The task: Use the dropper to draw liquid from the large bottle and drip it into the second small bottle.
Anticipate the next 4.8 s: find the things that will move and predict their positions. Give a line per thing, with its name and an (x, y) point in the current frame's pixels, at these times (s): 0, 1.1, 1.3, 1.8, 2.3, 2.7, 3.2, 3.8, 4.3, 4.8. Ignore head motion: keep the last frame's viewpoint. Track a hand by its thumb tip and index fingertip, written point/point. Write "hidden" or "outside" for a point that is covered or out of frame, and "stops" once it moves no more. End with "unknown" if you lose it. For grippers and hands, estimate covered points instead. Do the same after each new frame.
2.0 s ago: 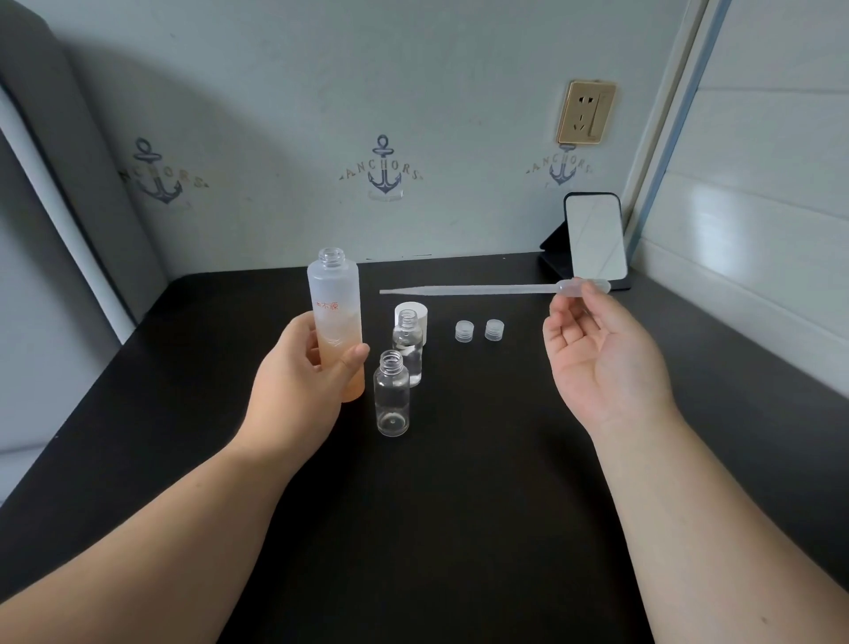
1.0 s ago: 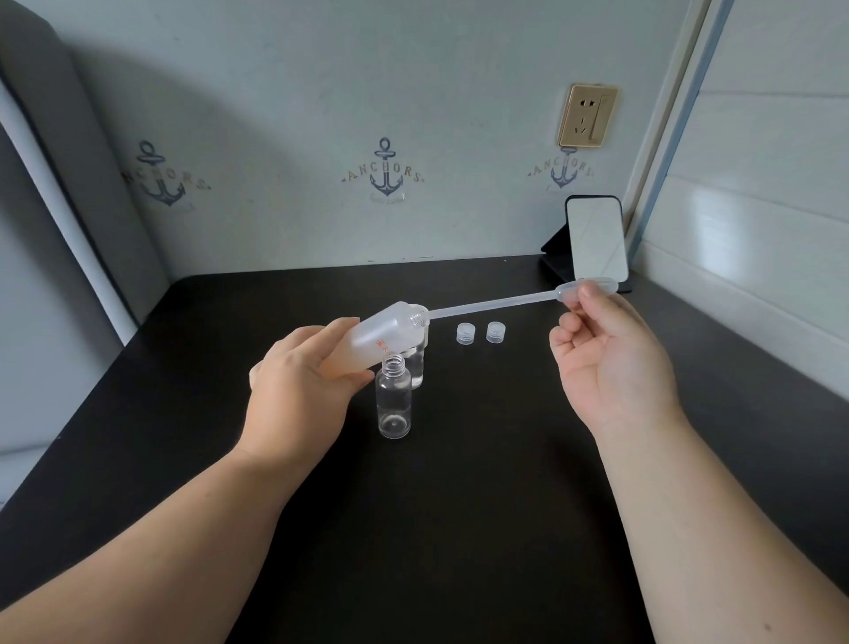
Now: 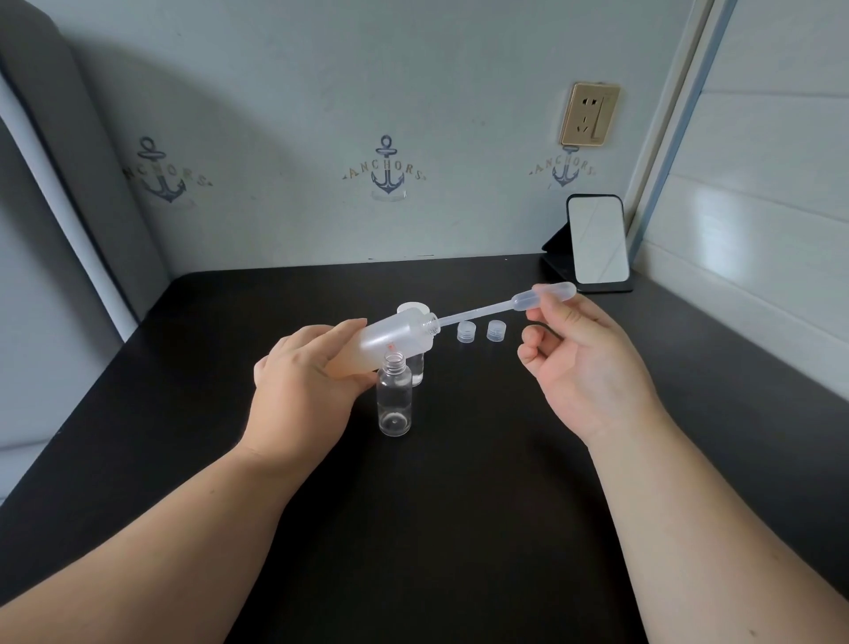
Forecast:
large frosted orange bottle: (379, 345) (336, 322) stops
translucent plastic dropper: (470, 315) (510, 309) (508, 316) (505, 317) (505, 317) (505, 319) (506, 320) (508, 319) (510, 313) (502, 299)
small clear bottle: (395, 396) (395, 396) (395, 396) (395, 396) (381, 384) (387, 387) (388, 385) (390, 385) (391, 393) (391, 393)
left hand: (369, 369)/(359, 317) (357, 340)/(341, 317) (362, 342)/(326, 311) (380, 362)/(379, 360) (404, 396)/(404, 369) (401, 404)/(415, 360) (404, 402)/(414, 346) (407, 405)/(401, 391) (331, 334)/(356, 346) (360, 342)/(334, 318)
right hand: (537, 301)/(529, 292) (586, 290)/(577, 289) (581, 292)/(575, 292) (579, 290)/(574, 290) (580, 289)/(574, 296) (579, 287)/(577, 294) (578, 290)/(583, 293) (579, 292)/(582, 293) (586, 293)/(578, 292) (580, 292)/(573, 289)

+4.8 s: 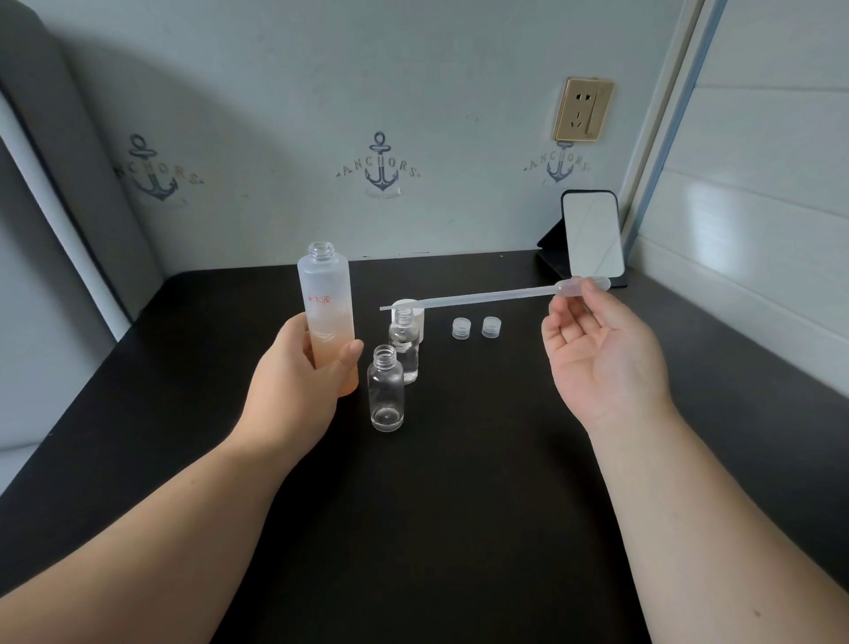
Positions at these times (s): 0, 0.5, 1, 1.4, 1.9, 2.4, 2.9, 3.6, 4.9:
large frosted orange bottle: (328, 319) (349, 317) (363, 331) (373, 341) (375, 340) (364, 335) (342, 318) (325, 319) (324, 318)
translucent plastic dropper: (496, 295) (503, 276) (503, 292) (458, 313) (434, 321) (481, 297) (511, 280) (498, 314) (501, 316)
left hand: (354, 339)/(327, 316) (358, 349)/(354, 317) (354, 358)/(345, 312) (362, 368)/(353, 317) (365, 367)/(359, 318) (356, 361)/(343, 312) (346, 346)/(341, 316) (326, 329)/(298, 301) (399, 394)/(392, 364)
right hand: (573, 287)/(566, 284) (582, 279)/(572, 278) (575, 285)/(575, 283) (522, 301)/(523, 297) (495, 316)/(488, 306) (557, 287)/(550, 283) (589, 282)/(585, 284) (569, 287)/(567, 292) (573, 284)/(577, 293)

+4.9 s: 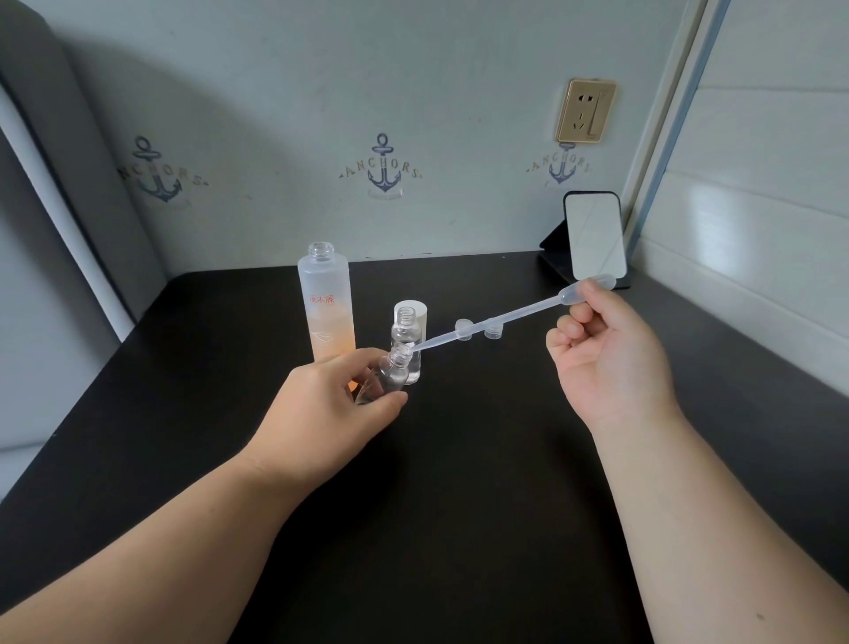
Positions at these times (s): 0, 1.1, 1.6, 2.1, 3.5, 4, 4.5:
large frosted orange bottle: (328, 319) (328, 319) (328, 319) (345, 316) (378, 341) (375, 339) (366, 328)
translucent plastic dropper: (504, 317) (510, 310) (503, 310) (507, 280) (442, 321) (457, 311) (502, 289)
left hand: (402, 395)/(394, 365) (417, 406)/(393, 390) (343, 333)/(308, 294) (360, 349)/(350, 317) (363, 367)/(356, 315) (364, 367)/(354, 312) (357, 357)/(340, 308)
right hand: (576, 285)/(580, 294) (582, 286)/(580, 292) (583, 288)/(574, 289) (586, 280)/(580, 284) (509, 310)/(501, 304) (527, 299)/(514, 296) (578, 279)/(573, 283)

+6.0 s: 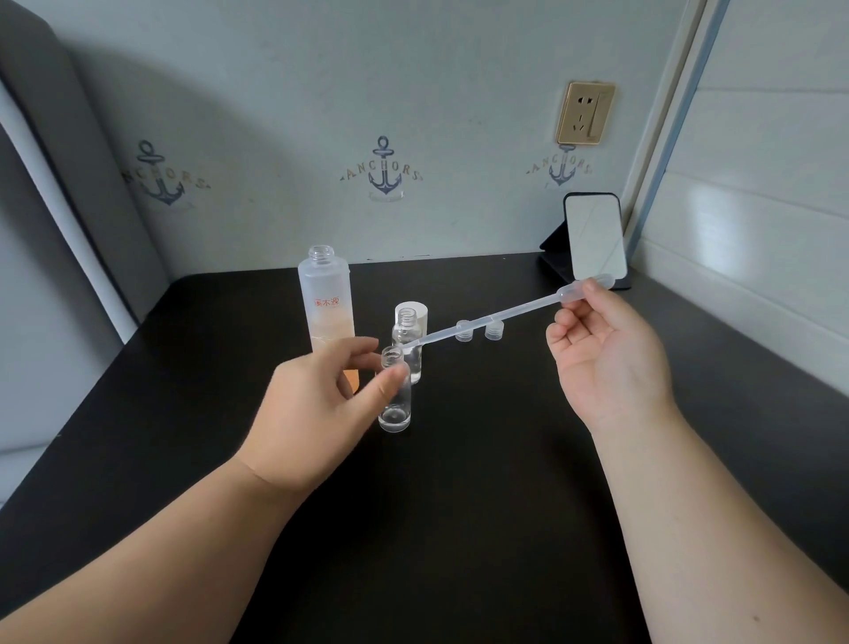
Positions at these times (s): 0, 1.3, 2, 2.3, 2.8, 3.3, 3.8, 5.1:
large frosted orange bottle: (329, 320) (329, 320) (329, 320) (329, 320) (329, 320) (344, 317) (358, 324) (380, 343)
translucent plastic dropper: (504, 315) (503, 319) (505, 315) (507, 311) (498, 304) (506, 277) (509, 285) (438, 328)
left hand: (401, 367)/(384, 344) (402, 401)/(399, 372) (406, 398)/(393, 384) (419, 405)/(393, 385) (336, 334)/(293, 296) (361, 351)/(352, 314) (359, 356)/(352, 311) (361, 369)/(358, 316)
right hand: (578, 287)/(571, 294) (574, 289)/(577, 293) (575, 290)/(575, 296) (579, 288)/(575, 293) (574, 287)/(566, 291) (585, 280)/(572, 281) (585, 283)/(575, 286) (494, 316)/(487, 310)

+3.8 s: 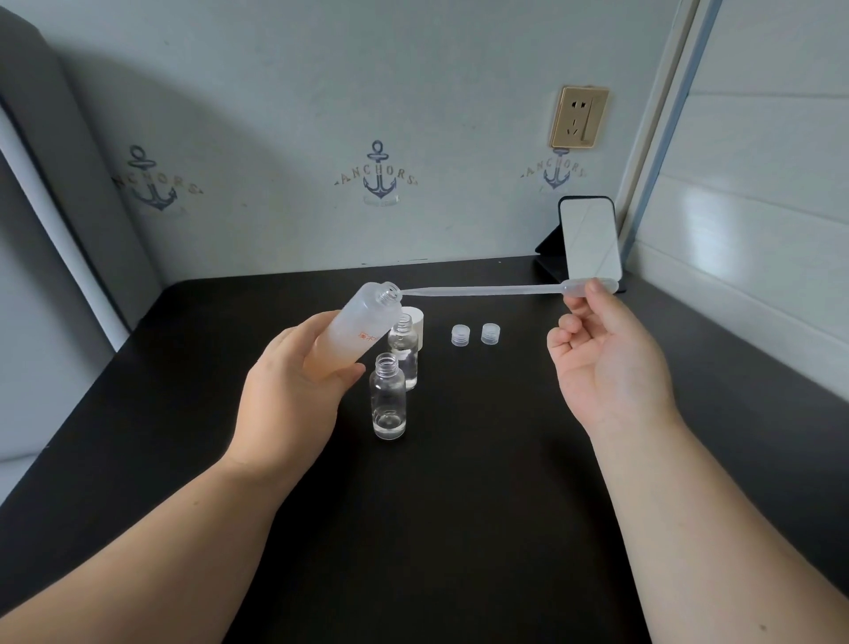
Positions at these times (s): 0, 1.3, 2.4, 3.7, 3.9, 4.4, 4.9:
large frosted orange bottle: (353, 331) (375, 349) (350, 336) (326, 326) stops
translucent plastic dropper: (504, 289) (433, 334) (487, 297) (494, 324) (494, 326) (497, 324) (502, 327)
left hand: (354, 363)/(346, 317) (356, 375)/(353, 322) (343, 364)/(327, 312) (271, 319)/(278, 314) (343, 337)/(352, 373) (400, 406)/(388, 386) (399, 404)/(394, 377)
right hand: (581, 287)/(571, 290) (490, 322)/(483, 315) (563, 296)/(556, 295) (563, 300)/(559, 307) (562, 301)/(560, 306) (561, 304)/(561, 308) (566, 303)/(567, 307)

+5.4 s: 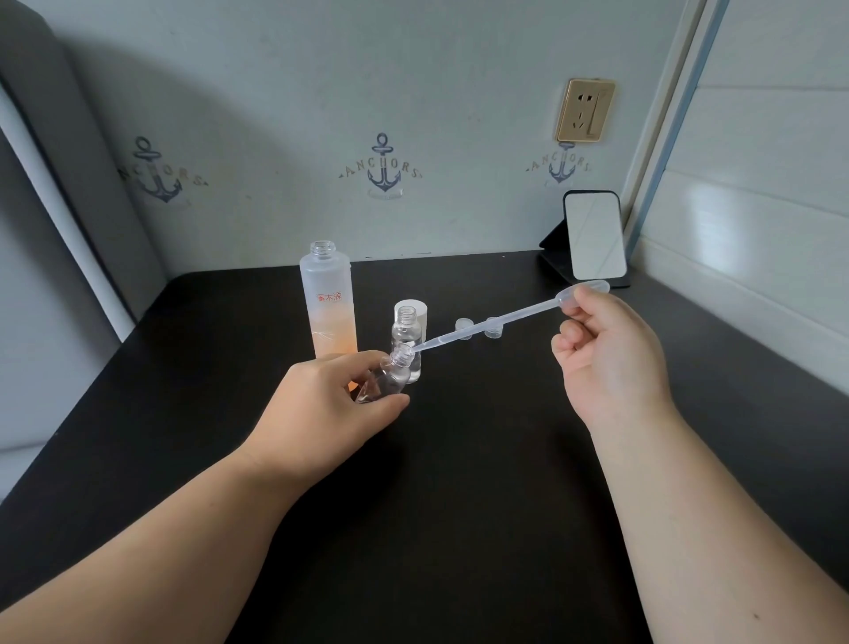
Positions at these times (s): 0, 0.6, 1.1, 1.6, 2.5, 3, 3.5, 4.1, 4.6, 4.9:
large frosted orange bottle: (330, 317) (330, 317) (330, 317) (330, 317) (357, 320) (361, 325) (379, 335) (380, 339) (375, 336) (366, 330)
translucent plastic dropper: (503, 319) (501, 314) (499, 310) (496, 307) (504, 276) (515, 288) (479, 307) (442, 321) (463, 309) (493, 293)
left hand: (403, 397)/(398, 371) (405, 395)/(395, 380) (424, 416)/(390, 397) (323, 330)/(300, 307) (368, 352)/(349, 307) (358, 358)/(346, 314) (360, 366)/(356, 314) (362, 368)/(360, 318) (359, 366)/(353, 316) (354, 360)/(342, 311)
right hand: (570, 294)/(571, 296) (570, 294)/(566, 293) (571, 291)/(566, 295) (567, 290)/(560, 293) (584, 278)/(574, 282) (588, 285)/(584, 287) (546, 293)/(543, 292) (501, 309)/(498, 306) (535, 296)/(525, 291) (566, 286)/(560, 287)

